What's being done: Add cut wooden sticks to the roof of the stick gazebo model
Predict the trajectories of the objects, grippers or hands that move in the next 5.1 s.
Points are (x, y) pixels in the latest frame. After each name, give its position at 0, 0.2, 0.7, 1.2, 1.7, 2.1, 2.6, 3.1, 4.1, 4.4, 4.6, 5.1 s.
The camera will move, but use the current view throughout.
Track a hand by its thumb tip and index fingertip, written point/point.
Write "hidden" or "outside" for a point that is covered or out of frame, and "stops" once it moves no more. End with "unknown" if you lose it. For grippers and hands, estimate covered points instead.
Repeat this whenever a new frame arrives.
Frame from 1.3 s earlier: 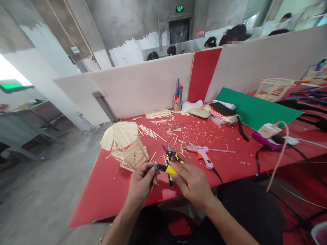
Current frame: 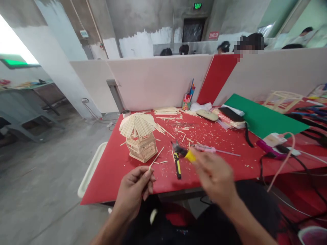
yellow utility knife: (189, 155) (163, 182) (153, 180) (156, 176) (158, 181) (160, 180) (160, 181) (179, 159) (191, 154) (158, 179) (157, 181) (186, 156)
short wooden stick: (149, 170) (151, 170) (148, 170) (149, 171) (148, 172) (149, 173) (151, 174) (148, 174) (145, 180) (151, 175) (150, 174) (146, 176)
left hand: (153, 175)/(152, 179) (155, 170)/(155, 171) (152, 173)/(154, 174) (150, 177)/(150, 183) (153, 174)/(153, 177) (154, 175)/(156, 179) (155, 175)/(156, 179) (151, 178)/(152, 184) (150, 180)/(151, 189) (154, 175)/(155, 178) (154, 176)/(155, 179) (150, 179)/(152, 186)
right hand: (202, 164)/(197, 149) (173, 186)/(166, 171) (170, 184)/(164, 170) (184, 171)/(180, 160) (170, 189)/(164, 174) (171, 188)/(166, 173) (172, 189)/(166, 174) (198, 170)/(196, 155) (201, 166)/(200, 153) (175, 188)/(168, 174) (174, 189)/(166, 175) (199, 169)/(198, 155)

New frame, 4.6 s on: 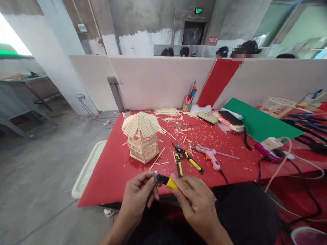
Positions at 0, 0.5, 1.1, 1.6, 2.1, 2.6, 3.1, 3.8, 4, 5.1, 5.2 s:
yellow utility knife: (171, 182) (205, 158) (172, 184) (171, 184) (200, 154) (179, 149) (183, 157) stops
short wooden stick: (155, 174) (152, 177) (156, 175) (156, 175) (151, 183) (148, 162) (135, 142) (135, 135) stops
left hand: (159, 176)/(160, 179) (156, 180)/(157, 186) (161, 179)/(161, 180) (160, 180)/(159, 185) (156, 187)/(153, 194) (151, 166)/(148, 169) (140, 147)/(137, 151) (136, 136)/(133, 144) (136, 136)/(133, 143) (133, 138)/(132, 142) (133, 138)/(131, 141)
right hand: (179, 189)/(172, 176) (205, 170)/(204, 156) (178, 191)/(172, 176) (177, 190)/(171, 176) (196, 162)/(196, 151) (181, 153)/(183, 147) (209, 155)/(216, 151) (144, 141)/(134, 132) (145, 141)/(135, 130) stops

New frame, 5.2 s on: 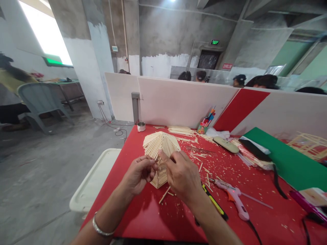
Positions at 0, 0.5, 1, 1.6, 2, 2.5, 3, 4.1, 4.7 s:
yellow utility knife: (206, 193) (206, 193) (206, 193) (206, 193) (202, 186) (220, 221) (215, 229) outside outside
short wooden stick: (158, 159) (158, 158) (159, 158) (191, 208) (193, 198) (195, 198) (199, 206) (203, 218) (204, 227)
left hand: (156, 161)/(153, 163) (159, 159)/(154, 164) (160, 160)/(154, 165) (198, 211)/(190, 217) (201, 203)/(194, 208) (202, 204)/(194, 199) (207, 213)/(199, 210) (210, 228)/(202, 233) (212, 236)/(206, 241)
right hand: (167, 163)/(159, 150) (167, 164)/(159, 150) (167, 166)/(159, 151) (195, 200)/(190, 213) (205, 196)/(206, 182) (222, 238)/(215, 209) (215, 240)/(210, 215) outside/(223, 229) outside/(224, 237)

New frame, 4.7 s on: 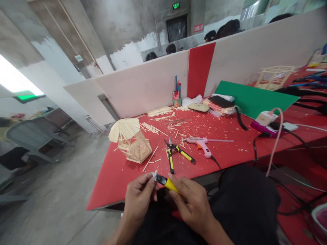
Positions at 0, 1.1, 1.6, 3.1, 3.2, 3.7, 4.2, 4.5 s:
yellow utility knife: (170, 184) (170, 187) (172, 186) (187, 142) (159, 162) (156, 157) stops
short wooden stick: (155, 174) (155, 176) (155, 178) (135, 181) (138, 175) (150, 160) stops
left hand: (158, 177)/(159, 182) (157, 179)/(159, 184) (155, 181)/(158, 190) (136, 185)/(140, 189) (138, 177)/(143, 176) (152, 160)/(152, 161) (152, 161)/(152, 160) (151, 161)/(152, 158)
right hand: (174, 192)/(168, 175) (173, 194)/(168, 177) (174, 192)/(168, 176) (185, 153)/(180, 149) (168, 166)/(165, 158) (170, 161)/(179, 148) (175, 168)/(179, 150) (183, 162)/(185, 146)

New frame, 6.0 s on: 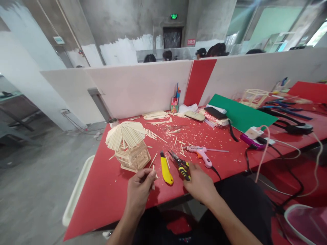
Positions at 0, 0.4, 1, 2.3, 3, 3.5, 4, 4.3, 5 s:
short wooden stick: (153, 169) (151, 168) (152, 172) (154, 171) (153, 172) (135, 166) (121, 150) stops
yellow and black cutting pliers: (181, 166) (173, 175) (167, 182) (167, 181) (174, 177) (173, 173) stops
pink hot glue gun: (201, 152) (201, 152) (201, 152) (201, 152) (201, 152) (198, 154) (157, 162) stops
left hand: (157, 171)/(156, 174) (152, 171)/(154, 173) (154, 175)/(154, 179) (158, 173)/(156, 176) (157, 174)/(155, 175) (136, 170)/(136, 178) (121, 152)/(123, 159) (121, 149)/(124, 156) (117, 147)/(122, 154)
right hand: (189, 179)/(187, 164) (182, 192)/(174, 167) (177, 201)/(169, 173) (174, 197)/(171, 172) (178, 188)/(172, 170) (201, 160)/(206, 153) (182, 152)/(181, 146) (144, 158)/(130, 147) (129, 151)/(120, 143)

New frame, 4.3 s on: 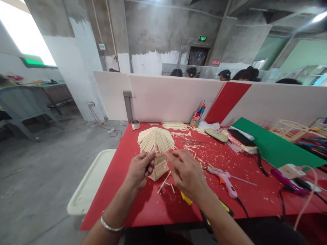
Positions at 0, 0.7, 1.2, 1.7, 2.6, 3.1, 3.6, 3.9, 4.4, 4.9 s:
short wooden stick: (155, 150) (153, 149) (152, 150) (153, 150) (155, 151) (151, 157) (153, 157) (154, 157) (155, 158) (151, 159)
pink hot glue gun: (224, 178) (224, 178) (224, 178) (224, 178) (205, 141) (173, 137) (176, 140) (180, 140) (180, 140) (171, 141)
left hand: (156, 151)/(153, 158) (152, 148)/(152, 156) (151, 150)/(152, 155) (155, 150)/(152, 157) (154, 155)/(150, 163) (152, 160)/(154, 165) (153, 161)/(155, 166) (155, 162)/(156, 167) (155, 163)/(156, 167) (152, 163)/(152, 170)
right hand: (174, 165)/(163, 151) (161, 154)/(153, 144) (161, 155)/(153, 144) (187, 159)/(181, 148) (196, 154)/(202, 154) (181, 147)/(185, 141) (185, 147)/(186, 140) (187, 148)/(188, 140) (187, 148)/(189, 140) (180, 147)/(181, 139)

